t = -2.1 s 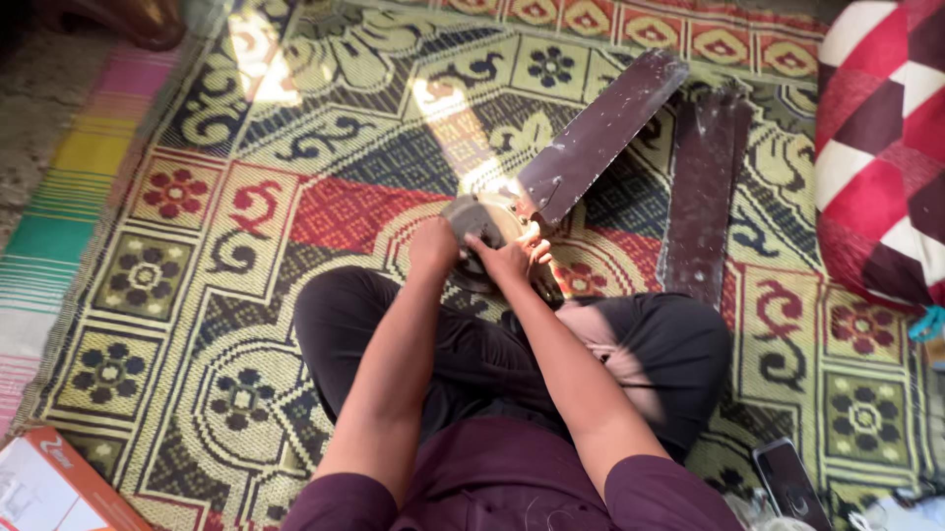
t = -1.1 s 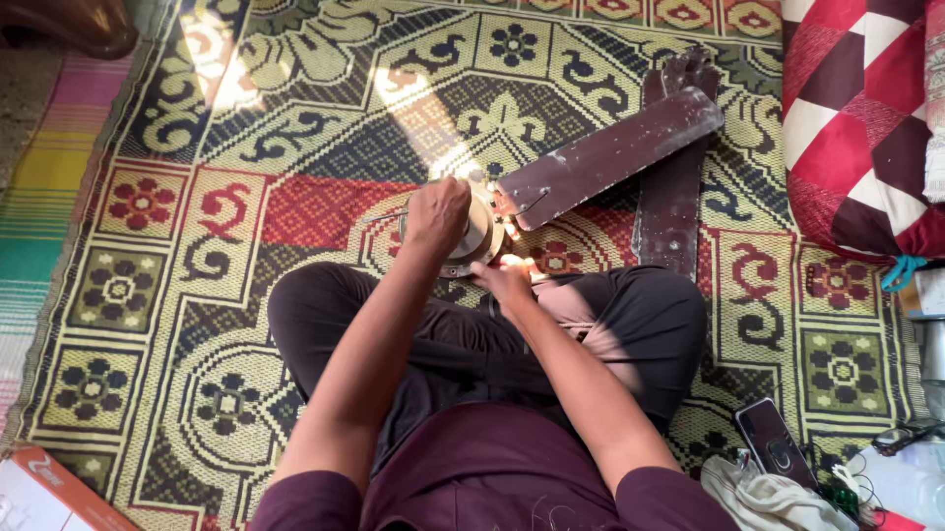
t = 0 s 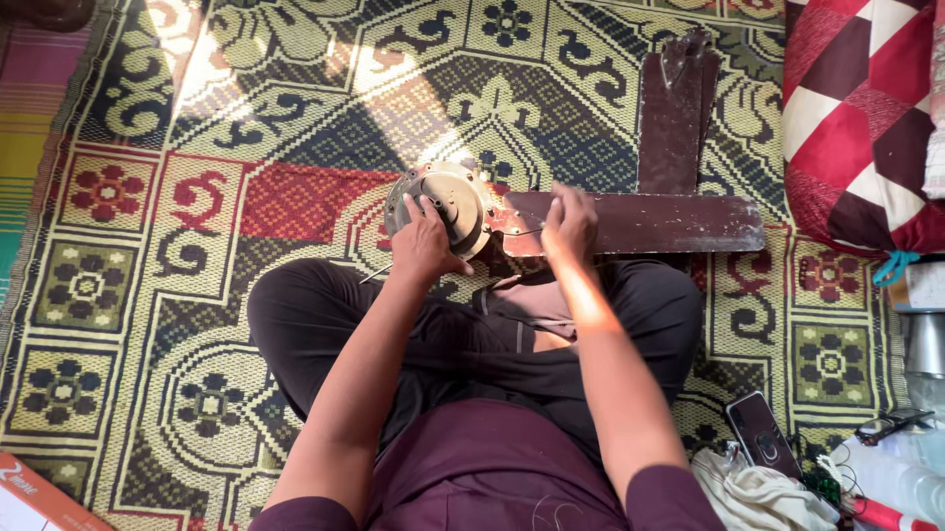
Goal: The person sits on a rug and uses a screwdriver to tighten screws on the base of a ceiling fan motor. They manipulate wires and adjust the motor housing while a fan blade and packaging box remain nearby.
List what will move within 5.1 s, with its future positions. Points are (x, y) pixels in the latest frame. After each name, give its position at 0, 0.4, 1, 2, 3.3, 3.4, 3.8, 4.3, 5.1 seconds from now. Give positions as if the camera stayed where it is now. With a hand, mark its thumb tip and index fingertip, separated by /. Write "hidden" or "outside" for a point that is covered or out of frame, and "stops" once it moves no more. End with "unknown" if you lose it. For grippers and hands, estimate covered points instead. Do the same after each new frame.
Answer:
blue-handled screwdriver: (384, 270) (390, 270) (391, 275) (395, 263) (500, 160) (508, 155) (509, 191) (505, 196) (501, 197)
left hand: (465, 276)/(416, 202) (455, 261)/(417, 196) (457, 259)/(423, 201) (467, 270)/(422, 198) (514, 155)/(519, 132) (527, 158)/(533, 137) (513, 179)/(521, 166) (507, 183)/(515, 166) (497, 189)/(518, 166)
right hand: (557, 202)/(554, 188) (544, 182)/(554, 167) (542, 170)/(542, 175) (498, 268)/(497, 269) (500, 204)/(502, 180) (507, 189)/(513, 182) (503, 202)/(499, 193) (502, 205)/(501, 196) (499, 206)/(506, 202)

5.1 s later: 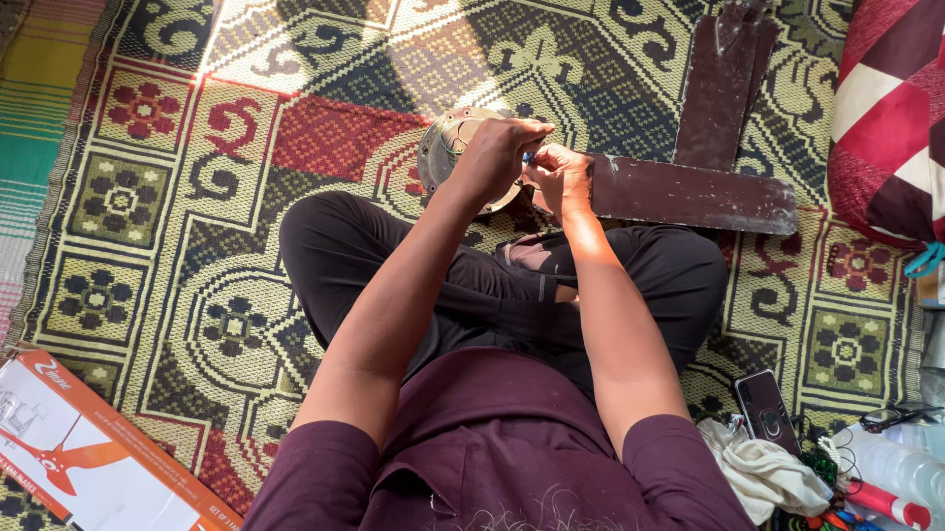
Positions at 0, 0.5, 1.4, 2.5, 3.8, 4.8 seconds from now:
left hand: (527, 148)/(551, 125) (544, 145)/(550, 139) (538, 151)/(524, 147) (536, 162)/(553, 152) (537, 166)/(558, 145) (533, 163)/(559, 145)
right hand: (524, 169)/(532, 165) (523, 167)/(529, 156) (531, 151)/(534, 153) (531, 152)/(540, 154) (530, 191)/(521, 174) (528, 168)/(537, 177)

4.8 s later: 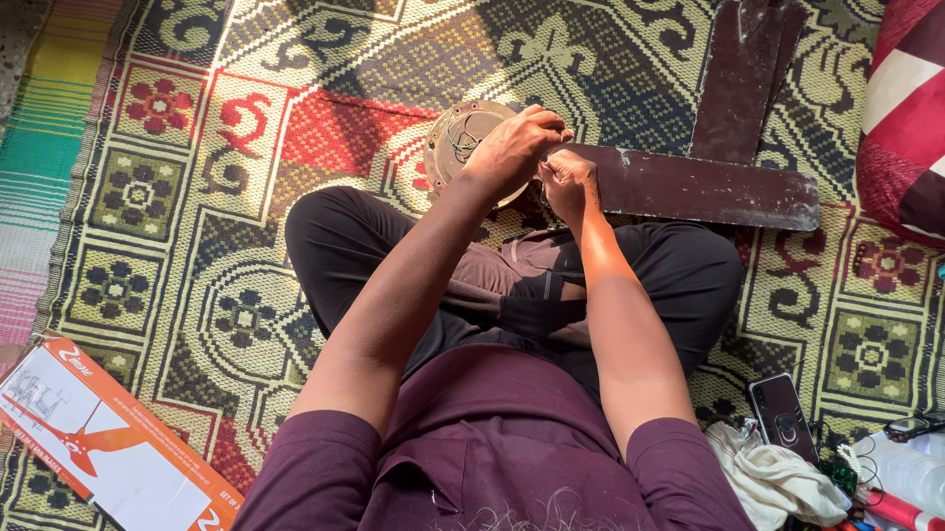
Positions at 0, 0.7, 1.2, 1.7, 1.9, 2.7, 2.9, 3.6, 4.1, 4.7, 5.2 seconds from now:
left hand: (543, 155)/(570, 136) (542, 147)/(571, 129) (536, 156)/(565, 129) (537, 155)/(564, 129) (535, 156)/(563, 129) (531, 154)/(561, 128) (531, 155)/(560, 128) (537, 151)/(555, 141) (534, 141)/(542, 140) (553, 151)/(546, 147) (549, 149)/(552, 139)
right hand: (538, 161)/(548, 169) (533, 163)/(542, 165) (531, 160)/(535, 167) (531, 160)/(535, 161) (530, 160)/(535, 163) (530, 161)/(536, 167) (529, 160)/(534, 166) (531, 150)/(544, 139) (532, 138)/(537, 140) (538, 142)/(551, 137) (541, 143)/(545, 147)

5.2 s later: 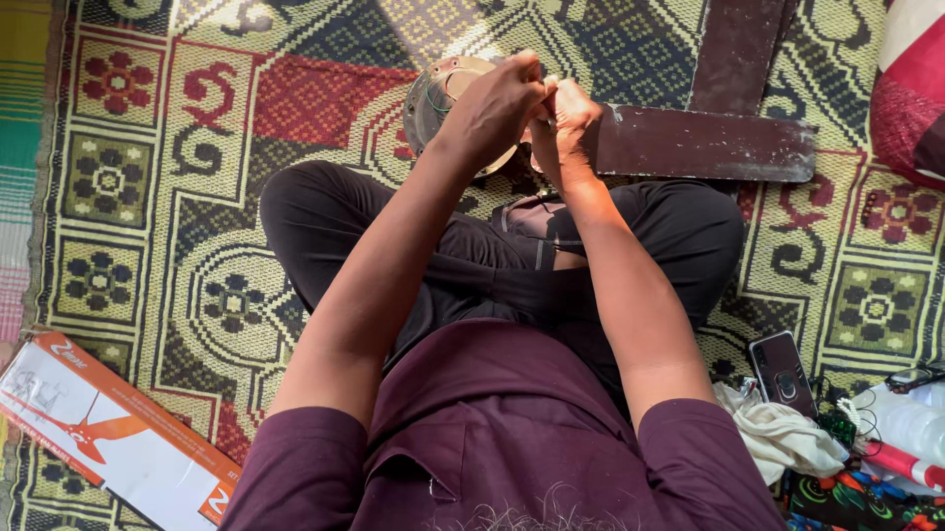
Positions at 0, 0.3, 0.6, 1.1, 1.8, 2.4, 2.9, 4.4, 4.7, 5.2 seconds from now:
left hand: (543, 105)/(545, 93) (526, 106)/(525, 102) (526, 93)/(514, 89) (525, 105)/(529, 102) (518, 111)/(527, 104) (522, 120)/(531, 107) (533, 110)/(513, 105) (548, 111)/(519, 104) (532, 108)/(532, 84) (526, 114)/(527, 101)
right hand: (534, 98)/(540, 102) (522, 99)/(531, 102) (513, 102)/(522, 105) (518, 109)/(526, 105) (515, 101)/(526, 96) (527, 106)/(534, 105) (519, 110)/(532, 111) (517, 119)/(534, 113) (530, 112)/(530, 113) (521, 122)/(529, 109)

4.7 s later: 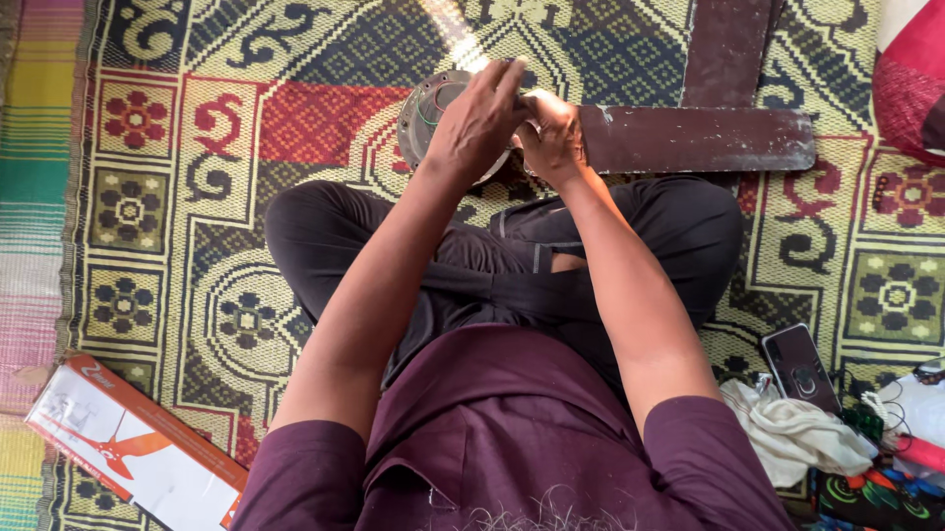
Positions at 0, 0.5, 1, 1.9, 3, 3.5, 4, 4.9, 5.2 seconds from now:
blue-handled screwdriver: hidden hidden hidden (418, 141) (405, 130) (414, 143) (420, 135) (463, 128) (455, 133)
left hand: (517, 112)/(514, 90) (511, 118)/(511, 106) (498, 121)/(490, 95) (390, 143)/(411, 144) (380, 143)/(398, 141) (390, 158)/(405, 161) (392, 151)/(411, 149) (414, 132)/(429, 127) (425, 123)/(431, 102)
right hand: (516, 116)/(516, 117) (508, 127)/(514, 114) (512, 132)/(518, 91) (510, 137)/(526, 137) (514, 136)/(528, 136) (508, 131)/(521, 130) (512, 136)/(523, 132) (532, 197)/(529, 198) (522, 170)/(525, 175)

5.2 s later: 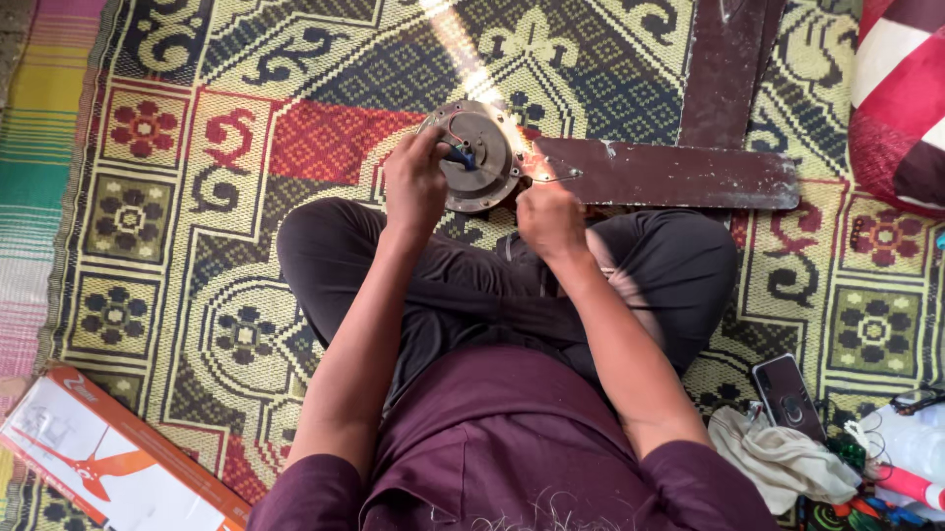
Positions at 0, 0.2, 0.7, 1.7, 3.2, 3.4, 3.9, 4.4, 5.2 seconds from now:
blue-handled screwdriver: (464, 158) (492, 154) (552, 104) (543, 114) hidden hidden (526, 168) (519, 162) hidden
left hand: (436, 147)/(442, 128) (472, 140)/(483, 111) (513, 126)/(513, 83) (477, 144)/(482, 141) (537, 102)/(530, 81) (534, 113)/(523, 92) (542, 113)/(530, 104) (528, 101)/(509, 113) (523, 117)/(510, 107)
right hand: (523, 197)/(526, 202) (506, 173)/(519, 122) (538, 104)/(547, 100) (525, 120)/(541, 117) (526, 107)/(532, 122) (523, 123)/(533, 120) (521, 130)/(529, 123) (518, 103)/(528, 118) (515, 125)/(517, 112)

